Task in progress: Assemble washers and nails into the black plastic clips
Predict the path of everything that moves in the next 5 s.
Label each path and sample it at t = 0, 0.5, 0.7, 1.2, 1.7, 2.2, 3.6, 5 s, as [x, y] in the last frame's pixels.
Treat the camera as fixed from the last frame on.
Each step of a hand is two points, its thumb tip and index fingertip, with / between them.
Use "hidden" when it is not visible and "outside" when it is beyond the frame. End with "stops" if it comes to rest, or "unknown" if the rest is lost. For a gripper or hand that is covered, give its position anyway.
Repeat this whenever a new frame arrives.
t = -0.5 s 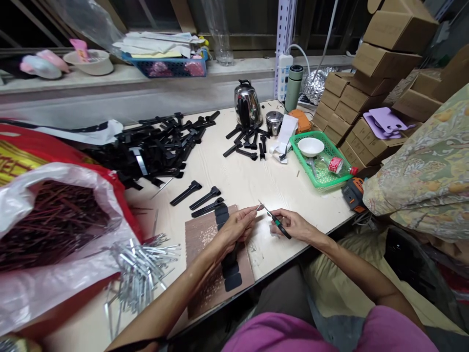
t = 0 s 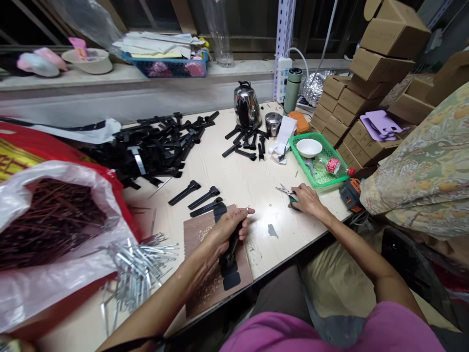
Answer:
black plastic clip with nail: [234, 238] [228, 254] [220, 255] [212, 252] [200, 262] [192, 269] hidden hidden
left hand: [254, 208]/[253, 212] [250, 217]/[251, 219] [243, 217]/[247, 216] [232, 222]/[242, 213] [221, 227]/[236, 214] [207, 238]/[230, 226] [161, 248]/[187, 241] [192, 225]/[203, 214]
right hand: [292, 205]/[290, 194] [276, 205]/[271, 209] [278, 204]/[271, 207] [232, 209]/[240, 206] [227, 216]/[224, 217] [214, 229]/[214, 228] [155, 237]/[173, 232] [203, 224]/[208, 227]

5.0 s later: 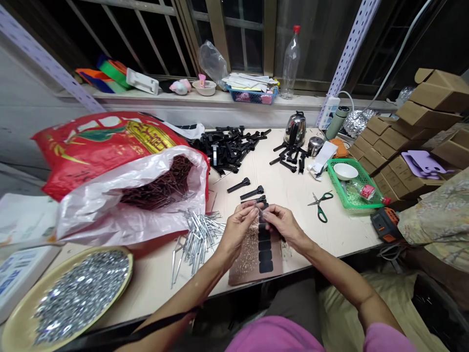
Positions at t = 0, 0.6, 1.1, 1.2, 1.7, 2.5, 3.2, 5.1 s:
black plastic clip with nail: hidden [299, 244] [298, 215] [298, 216] [283, 329] hidden hidden hidden
bunch of black plastic clips: hidden hidden hidden hidden hidden hidden [258, 186] [147, 212]
left hand: [257, 209]/[260, 205] [245, 233]/[245, 216] [244, 234]/[244, 216] [244, 234]/[244, 216] [246, 230]/[245, 216] [236, 188]/[240, 183] [247, 188]/[253, 189] [172, 217]/[177, 216]
right hand: [262, 212]/[261, 216] [271, 249]/[272, 256] [272, 230]/[272, 234] [272, 220]/[272, 224] [258, 304]/[263, 316] [262, 197]/[255, 191] [288, 165]/[284, 163] unknown

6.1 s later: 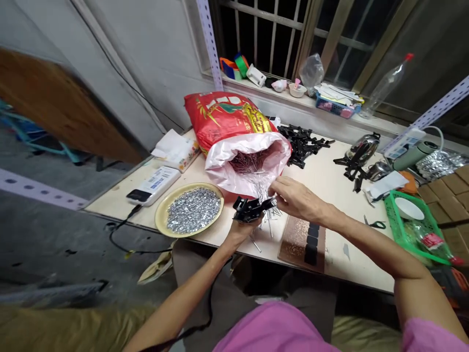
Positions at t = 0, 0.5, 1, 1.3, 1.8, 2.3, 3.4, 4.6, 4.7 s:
bunch of black plastic clips: [235, 195] [239, 205] [245, 206] [252, 208] [255, 207] [245, 202] [262, 203] [262, 205] [264, 206]
silver nail: hidden hidden [274, 199] [286, 186] [270, 191] hidden hidden hidden hidden
right hand: [281, 198]/[269, 200] [282, 197]/[283, 203] [278, 201]/[278, 206] [285, 185]/[286, 170] [272, 190]/[270, 190] [282, 199]/[279, 201] [272, 187]/[274, 185] [292, 177]/[289, 180] [282, 180]/[280, 185]

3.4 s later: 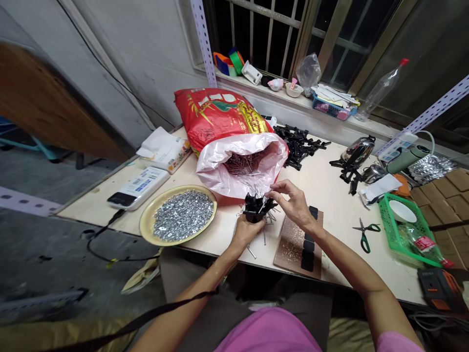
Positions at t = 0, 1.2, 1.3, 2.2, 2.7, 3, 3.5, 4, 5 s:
bunch of black plastic clips: [256, 207] [256, 209] [259, 211] [247, 199] [265, 208] [266, 210] [273, 211] [288, 200] [275, 195]
left hand: [263, 218]/[260, 220] [260, 220]/[256, 218] [260, 222]/[258, 219] [256, 212]/[250, 215] [265, 220]/[264, 218] [269, 222]/[267, 220] [283, 229]/[277, 223] [285, 201]/[278, 204] [277, 184]/[276, 189]
right hand: [268, 192]/[270, 190] [288, 182]/[285, 185] [279, 185]/[276, 190] [263, 237]/[262, 241] [284, 193]/[287, 185] [271, 197]/[274, 192] [275, 222]/[270, 219] [285, 196]/[277, 196] [268, 197]/[267, 183]

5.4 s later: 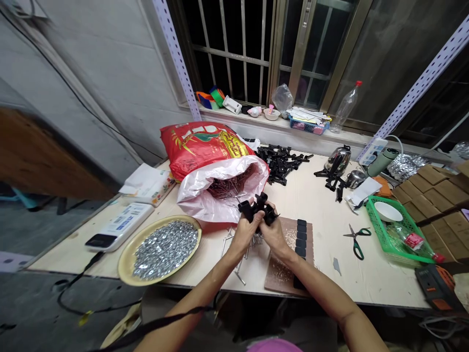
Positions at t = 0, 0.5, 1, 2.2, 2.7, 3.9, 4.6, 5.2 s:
bunch of black plastic clips: [258, 210] [274, 210] [270, 212] [264, 217] stops
small bunch of black plastic clips: hidden [250, 210] [236, 222] [229, 244] [247, 242] hidden hidden hidden
small silver washer: hidden hidden hidden hidden hidden [170, 228] [165, 226] [160, 223]
left hand: [263, 207]/[261, 200] [260, 208]/[257, 213] [253, 216]/[241, 231] [233, 211]/[245, 226] [164, 236]/[168, 239] [167, 231]/[174, 230] [162, 228]/[170, 227] [159, 222]/[169, 226]
right hand: [256, 211]/[257, 199] [263, 213]/[271, 201] [260, 217]/[267, 204] [230, 253]/[218, 259] [235, 221]/[223, 219] [192, 233]/[171, 230] [185, 232]/[166, 227] [183, 228]/[161, 223]

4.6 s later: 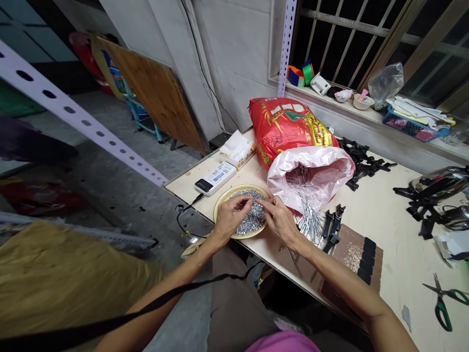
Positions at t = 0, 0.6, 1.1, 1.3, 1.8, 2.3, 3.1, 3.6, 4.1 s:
left hand: [252, 201]/[254, 201] [253, 197]/[255, 201] [248, 210]/[250, 210] [249, 209]/[250, 213] [256, 202]/[255, 203] [256, 205]/[253, 206] [259, 206]/[255, 208] stops
right hand: [264, 211]/[251, 200] [265, 207]/[251, 196] [268, 204]/[260, 197] [270, 206]/[263, 202] [262, 211]/[252, 203] [265, 210]/[258, 208] [264, 208]/[265, 212] stops

